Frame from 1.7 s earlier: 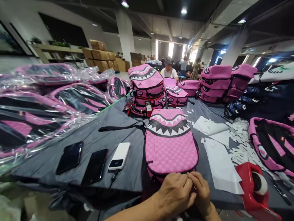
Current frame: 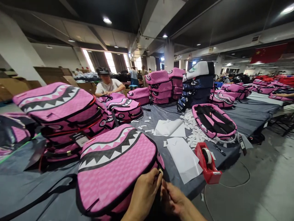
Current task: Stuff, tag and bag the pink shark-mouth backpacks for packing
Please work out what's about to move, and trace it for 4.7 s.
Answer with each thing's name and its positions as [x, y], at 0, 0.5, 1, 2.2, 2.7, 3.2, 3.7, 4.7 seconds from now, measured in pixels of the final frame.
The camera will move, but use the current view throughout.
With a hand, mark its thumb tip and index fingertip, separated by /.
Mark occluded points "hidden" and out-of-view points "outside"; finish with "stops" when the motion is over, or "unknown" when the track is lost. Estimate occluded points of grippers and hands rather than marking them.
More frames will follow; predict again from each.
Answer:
pink shark-mouth backpack: [119, 172] [122, 169] [125, 166] [117, 176] stops
white tissue paper sheet: [184, 161] [184, 161] [184, 161] [182, 159] [177, 159] outside outside outside

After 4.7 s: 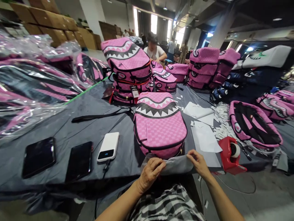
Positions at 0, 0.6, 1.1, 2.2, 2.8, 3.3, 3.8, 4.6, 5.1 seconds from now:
pink shark-mouth backpack: [159, 126] [159, 126] [160, 127] [165, 113] [173, 111] [174, 115] [170, 120] [165, 125] [166, 125]
white tissue paper sheet: [171, 165] [174, 167] [171, 165] [180, 143] [181, 99] [181, 109] [177, 136] [172, 158] [178, 158]
left hand: [161, 166]/[167, 164] [163, 165]/[167, 162] [160, 167]/[164, 165] [161, 139]/[165, 136] [168, 105]/[160, 102] [152, 108]/[160, 109] [156, 132]/[162, 128] [160, 157]/[161, 152] [163, 161]/[163, 164]
right hand: [187, 155]/[188, 158] [191, 146]/[193, 149] [178, 157]/[176, 151] [186, 142]/[191, 131] [192, 102]/[196, 103] [195, 114]/[194, 114] [189, 131]/[185, 132] [179, 152]/[177, 154] [178, 153]/[179, 153]

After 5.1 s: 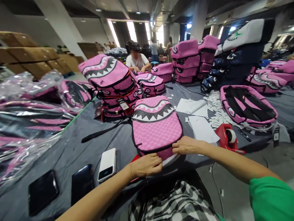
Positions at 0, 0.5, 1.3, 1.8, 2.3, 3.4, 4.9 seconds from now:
white tissue paper sheet: [169, 160] [170, 163] [175, 159] [178, 154] [165, 161] [178, 155] [184, 149]
left hand: [160, 165]/[161, 168] [161, 169]/[162, 171] [172, 159]/[170, 162] [176, 163]/[172, 169] [153, 164]/[160, 160] [182, 146]/[182, 163] [185, 155]/[181, 159]
right hand: [174, 153]/[176, 153] [177, 152]/[177, 153] [182, 147]/[183, 150] [181, 146]/[181, 147] [173, 159]/[174, 156] [184, 153]/[180, 147] [182, 138]/[186, 139]

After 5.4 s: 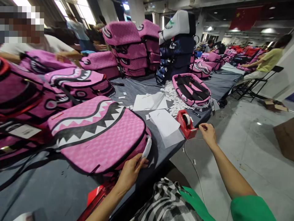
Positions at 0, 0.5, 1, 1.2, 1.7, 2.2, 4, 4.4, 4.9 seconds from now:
pink shark-mouth backpack: [101, 136] [101, 136] [106, 137] [107, 137] [106, 137] [108, 136] [92, 161] [97, 152] [100, 146]
white tissue paper sheet: [147, 148] [147, 148] [145, 150] [144, 152] [146, 150] [147, 148] [91, 208] stops
white tissue paper sheet: hidden hidden hidden hidden [168, 130] [168, 130] [168, 130] [168, 132] [169, 145]
piece of clear tape: hidden [195, 128] [155, 152] [149, 158] [146, 156] [144, 158] hidden hidden hidden
left hand: [147, 158]/[147, 159] [144, 158]/[146, 164] [150, 163]/[146, 162] [153, 166]/[147, 161] [146, 157]/[146, 163] [145, 158]/[144, 146] [145, 155]/[147, 148] [139, 188]/[147, 187] [101, 192]/[92, 184]
right hand: [197, 126]/[197, 128] [195, 127]/[197, 130] [155, 153]/[157, 157] [148, 155]/[150, 159] [142, 159]/[144, 159] [147, 160]/[151, 162] [94, 191]/[90, 188] [170, 144]/[169, 138] [180, 144]/[179, 144]

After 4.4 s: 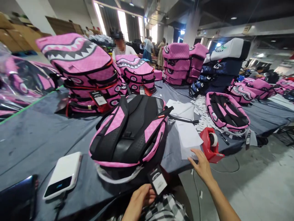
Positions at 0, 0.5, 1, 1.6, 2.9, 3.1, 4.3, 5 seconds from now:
pink shark-mouth backpack: [130, 134] [134, 130] stops
white tissue paper sheet: [189, 144] [187, 158] [172, 177] [175, 172] [144, 171] [144, 171] [133, 176] [136, 170]
left hand: [147, 184]/[152, 188] [123, 168]/[124, 156] [169, 179]/[170, 172] [149, 162]/[150, 161] [141, 170]/[138, 164] [139, 172]/[139, 169] [131, 169]/[132, 167] [134, 163]/[133, 164]
right hand: [188, 157]/[188, 151] [200, 163]/[197, 162] [167, 175]/[171, 174] [165, 160]/[170, 164] [141, 162]/[142, 160] [141, 162]/[144, 161] [134, 171]/[132, 170] [136, 163]/[136, 161]

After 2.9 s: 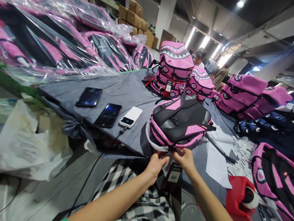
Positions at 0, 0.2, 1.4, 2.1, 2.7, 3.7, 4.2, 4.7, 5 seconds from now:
white tissue paper sheet: [169, 161] [169, 161] [162, 157] [166, 154] stops
left hand: [170, 158]/[168, 152] [168, 158]/[166, 156] [165, 150]/[165, 150] [169, 148]/[165, 148] [164, 155]/[159, 154] [167, 150]/[167, 151] [167, 151]/[166, 152] [169, 149]/[169, 153] [168, 152]/[167, 150]
right hand: [173, 152]/[172, 152] [173, 152]/[173, 153] [167, 154]/[165, 152] [171, 149]/[171, 148] [171, 149]/[168, 154] [171, 149]/[169, 153] [171, 148]/[169, 153] [167, 154]/[168, 154] [170, 150]/[169, 154]

